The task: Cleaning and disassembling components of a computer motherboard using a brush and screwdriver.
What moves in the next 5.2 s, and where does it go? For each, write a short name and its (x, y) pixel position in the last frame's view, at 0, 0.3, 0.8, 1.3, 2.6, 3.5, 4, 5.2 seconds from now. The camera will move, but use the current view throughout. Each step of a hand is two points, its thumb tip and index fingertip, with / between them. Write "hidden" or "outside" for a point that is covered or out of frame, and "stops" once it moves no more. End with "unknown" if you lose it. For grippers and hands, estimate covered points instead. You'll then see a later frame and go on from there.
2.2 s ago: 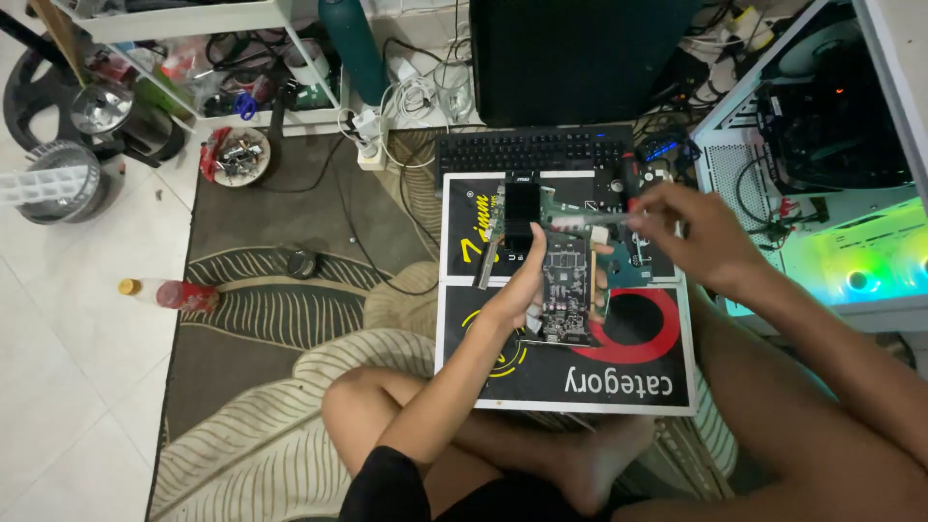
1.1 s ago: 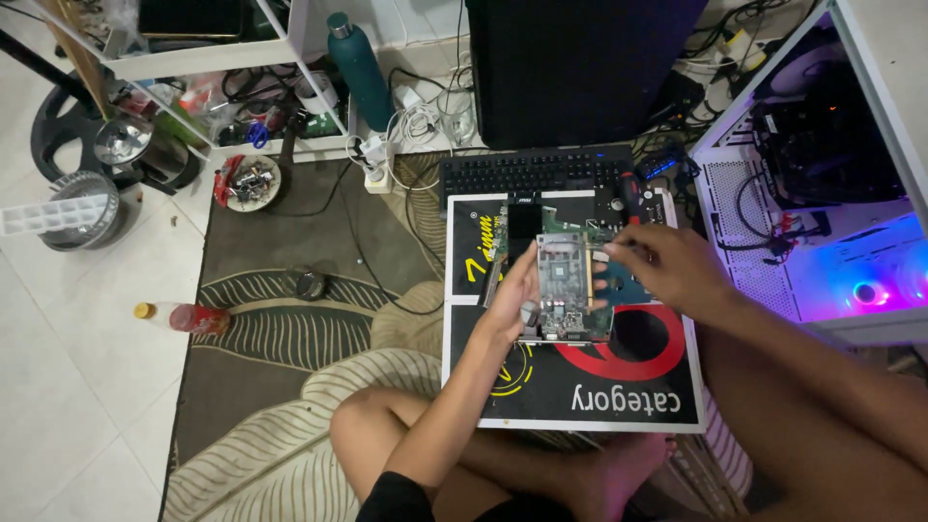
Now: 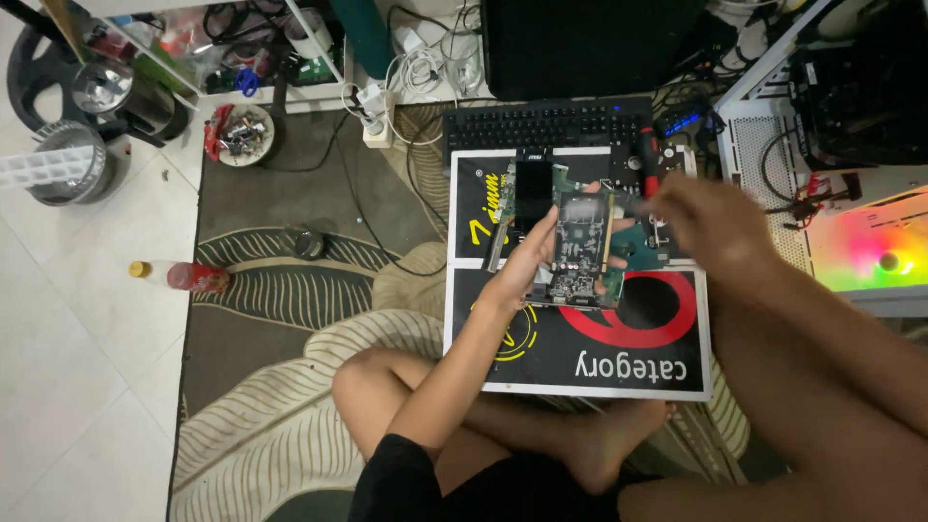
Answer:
small black graphics card: (581, 248) (584, 250) (563, 237) (570, 237) (579, 249) (585, 251) (588, 253) (581, 248)
toothbrush with red and white bristles: (641, 206) (642, 199) (636, 229) (645, 222) (646, 231) (651, 204) (651, 196) (655, 206)
left hand: (556, 208)/(596, 185) (559, 206)/(601, 184) (534, 198)/(568, 169) (539, 199)/(577, 173) (549, 204)/(589, 179) (545, 202)/(599, 185) (537, 207)/(616, 232) (590, 286)/(595, 192)
right hand: (654, 208)/(663, 212) (653, 200)/(674, 207) (657, 227)/(669, 231) (654, 223)/(669, 223) (660, 234)/(665, 237) (664, 205)/(688, 213) (665, 204)/(685, 208) (661, 224)/(671, 231)

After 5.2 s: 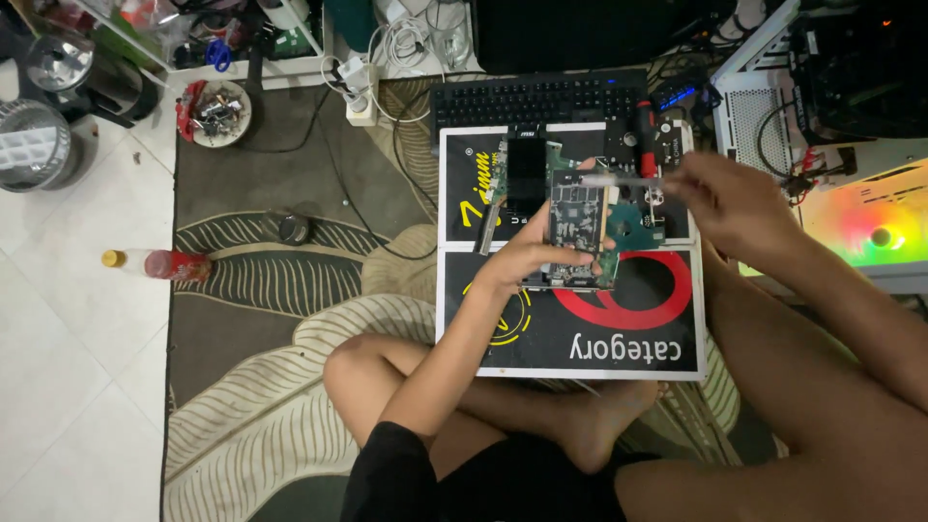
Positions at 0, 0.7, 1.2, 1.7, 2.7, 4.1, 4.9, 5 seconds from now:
small black graphics card: (576, 228) (575, 228) (581, 231) (580, 230) (577, 230) (588, 241) stops
toothbrush with red and white bristles: (652, 183) (636, 231) (630, 230) (627, 230) (634, 221) (639, 164) (643, 179) (682, 145)
left hand: (585, 267)/(590, 168) (577, 268)/(590, 175) (581, 271)/(596, 171) (584, 269)/(597, 173) (579, 269)/(591, 168) (595, 232)/(613, 193) (591, 284)/(618, 196) (590, 281)/(615, 198)
right hand: (659, 201)/(668, 208) (656, 236)/(642, 238) (649, 236)/(638, 232) (644, 237)/(638, 231) (649, 227)/(640, 225) (636, 180)/(697, 97) (644, 188)/(685, 106) (688, 148)/(751, 72)

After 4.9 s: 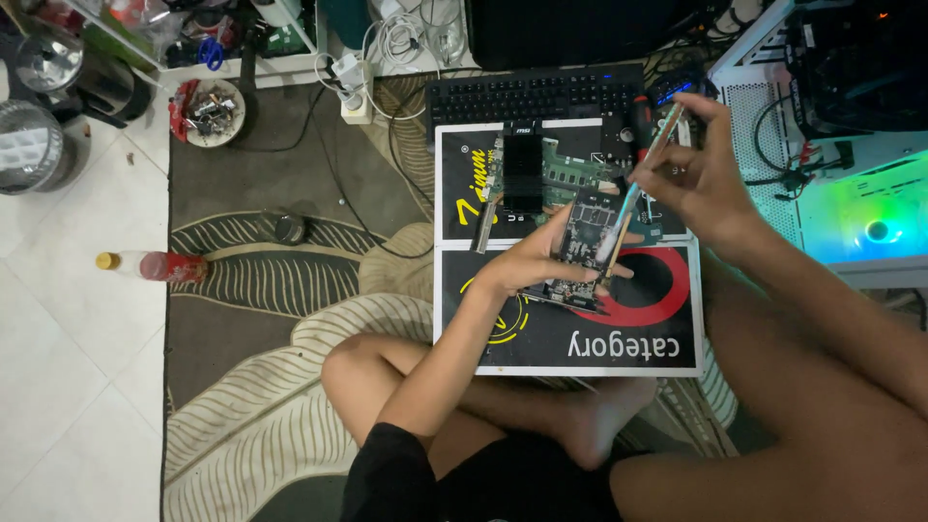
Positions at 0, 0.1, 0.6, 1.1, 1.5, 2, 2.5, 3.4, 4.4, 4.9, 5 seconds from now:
small black graphics card: (586, 245) (588, 242) (592, 242) (595, 247) (600, 245) (599, 242) (603, 239) (593, 244) (567, 218) (557, 208) (558, 208)
toothbrush with red and white bristles: (638, 177) (676, 142) (680, 139) (669, 140) (627, 186) (628, 180) (627, 173) (650, 148) (651, 181) (647, 212) (632, 232)
left hand: (587, 282)/(613, 194) (586, 280)/(610, 196) (591, 281)/(614, 192) (591, 286)/(613, 191) (592, 292)/(621, 198) (593, 288)/(623, 206) (607, 288)/(624, 200) (584, 211)/(619, 192) (537, 183)/(585, 177) (521, 177)/(572, 159) (523, 178)/(573, 159)
right hand: (639, 186)/(679, 103) (683, 146)/(744, 69) (694, 140)/(760, 74) (670, 145)/(743, 80) (629, 196)/(663, 118) (628, 186)/(664, 111) (617, 170)/(668, 95) (654, 148)/(715, 82) (670, 203)/(655, 181) (662, 222)/(651, 209) (642, 241)/(631, 228)

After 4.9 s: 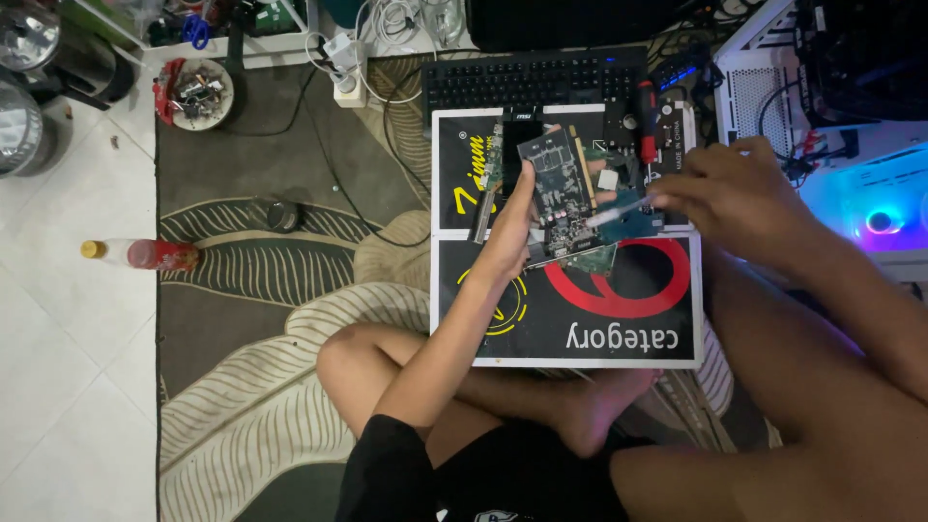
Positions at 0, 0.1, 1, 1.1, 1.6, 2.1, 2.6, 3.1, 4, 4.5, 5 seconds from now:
small black graphics card: (560, 193) (561, 193) (565, 200) (560, 197) (558, 198) (560, 197) (575, 213) (581, 211) (584, 210) (583, 209) (572, 203)
toothbrush with red and white bristles: (652, 197) (637, 218) (625, 224) (631, 216) (631, 193) (625, 216) (637, 188) (646, 180) (641, 187) (633, 212) (632, 205)
left hand: (524, 161)/(576, 141) (525, 162)/(577, 142) (529, 170)/(555, 136) (523, 169)/(548, 134) (517, 167)/(547, 131) (524, 166)/(553, 132) (578, 248)/(592, 174) (582, 253)/(604, 171) (588, 251)/(607, 176) (582, 255)/(602, 170) (577, 248)/(590, 153)
right hand: (667, 208)/(657, 194) (647, 228)/(636, 214) (630, 226)/(623, 226) (640, 221)/(635, 217) (639, 201)/(635, 192) (639, 222)/(626, 217) (649, 194)/(637, 186) (661, 183)/(655, 185) (652, 190)/(650, 193) (645, 217)/(633, 213) (651, 209)/(642, 211)

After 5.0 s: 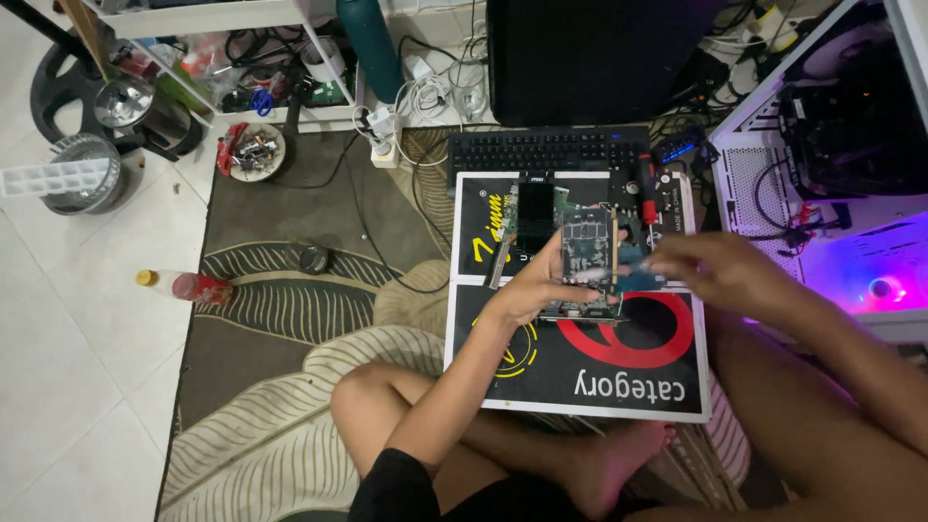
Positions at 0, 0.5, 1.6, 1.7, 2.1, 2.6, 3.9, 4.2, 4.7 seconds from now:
small black graphics card: (587, 261) (590, 262) (595, 267) (596, 268) (595, 267) (591, 263) (594, 267) (594, 268) (600, 282)
toothbrush with red and white bristles: (644, 265) (644, 270) (649, 232) (644, 237) (644, 245) (655, 240) (661, 211) (660, 202) (652, 198)
left hand: (592, 302)/(604, 218) (590, 303)/(605, 226) (600, 304)/(613, 230) (599, 302)/(611, 241) (598, 304)/(611, 235) (598, 303)/(608, 226) (577, 244)/(608, 234) (568, 225)/(609, 229) (574, 232)/(612, 234)
right hand: (661, 269)/(653, 271) (661, 273)/(657, 275) (665, 235)/(664, 236) (658, 243)/(659, 249) (663, 249)/(657, 247) (678, 247)/(676, 242) (662, 231)/(665, 226) (628, 252)/(646, 193) (616, 251)/(650, 237)

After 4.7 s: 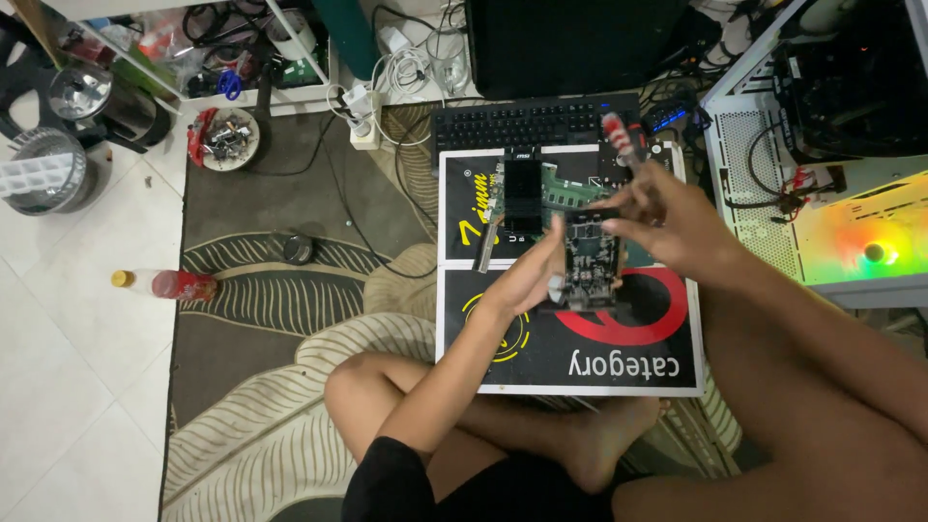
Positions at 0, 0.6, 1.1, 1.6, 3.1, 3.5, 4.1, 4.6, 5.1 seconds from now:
small black graphics card: (590, 261) (626, 235) (630, 228) (591, 195) (605, 208) (602, 205) (580, 191) (583, 191) (594, 199)
toothbrush with red and white bristles: (642, 173) (728, 139) (727, 135) (657, 221) (663, 188) (657, 187) (644, 224) (643, 229) (653, 199)
left hand: (562, 211)/(602, 211) (582, 252)/(581, 234) (608, 297)/(626, 258) (590, 266)/(590, 217) (597, 275)/(592, 202) (594, 272)/(591, 206) (585, 262)/(584, 207) (587, 262)/(586, 214) (589, 272)/(578, 190)
right hand: (606, 228)/(641, 213) (683, 200)/(714, 196) (672, 201)/(711, 181) (673, 235)/(670, 213) (679, 200)/(681, 200) (676, 196)/(679, 203) (665, 226)/(662, 233) (657, 235)/(667, 248) (667, 200)/(665, 204)

